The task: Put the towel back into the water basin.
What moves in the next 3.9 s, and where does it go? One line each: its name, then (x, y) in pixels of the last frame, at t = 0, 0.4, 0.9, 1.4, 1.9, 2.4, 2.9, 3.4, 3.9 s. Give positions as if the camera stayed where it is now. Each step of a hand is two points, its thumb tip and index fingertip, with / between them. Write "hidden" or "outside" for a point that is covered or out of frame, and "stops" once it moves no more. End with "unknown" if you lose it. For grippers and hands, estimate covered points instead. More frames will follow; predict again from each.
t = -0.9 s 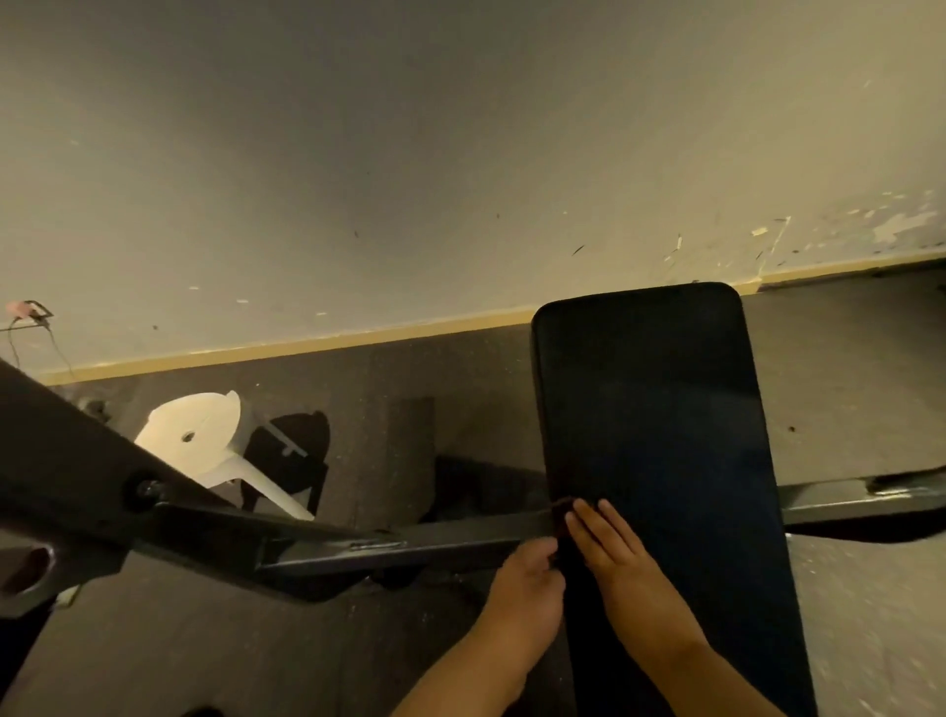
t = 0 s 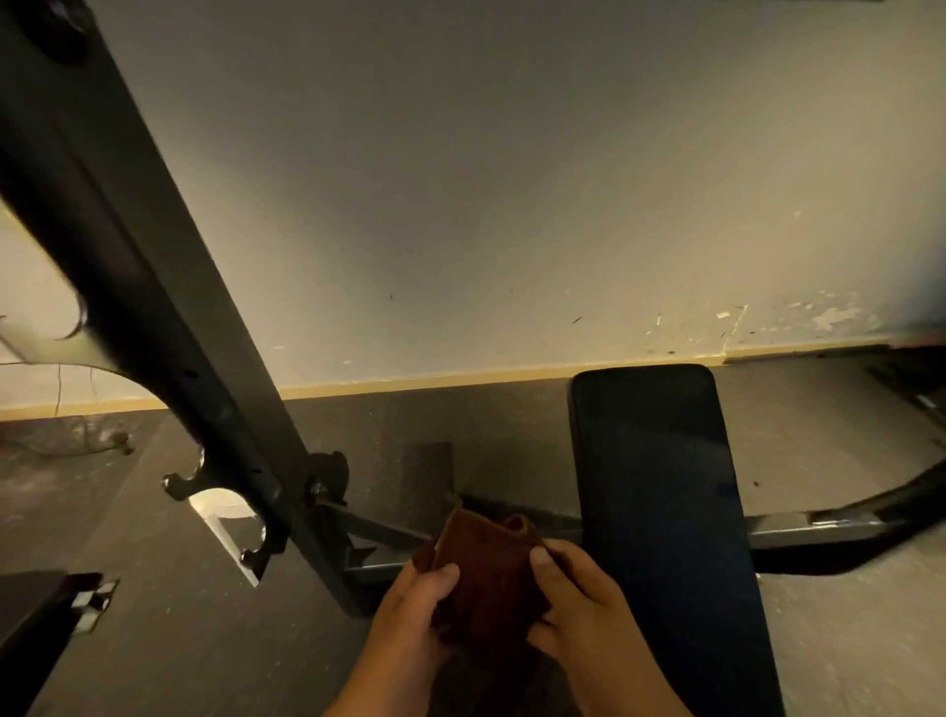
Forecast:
dark reddish-brown towel: (488, 584) (212, 699) outside outside outside outside outside outside (110, 398)
left hand: (452, 579)/(461, 563) (166, 616)/(219, 601) outside outside outside outside outside outside (77, 397)/(88, 392)
right hand: (526, 559)/(511, 555) (225, 654)/(241, 641) outside outside outside outside outside (20, 370)/(25, 376) (135, 392)/(152, 389)

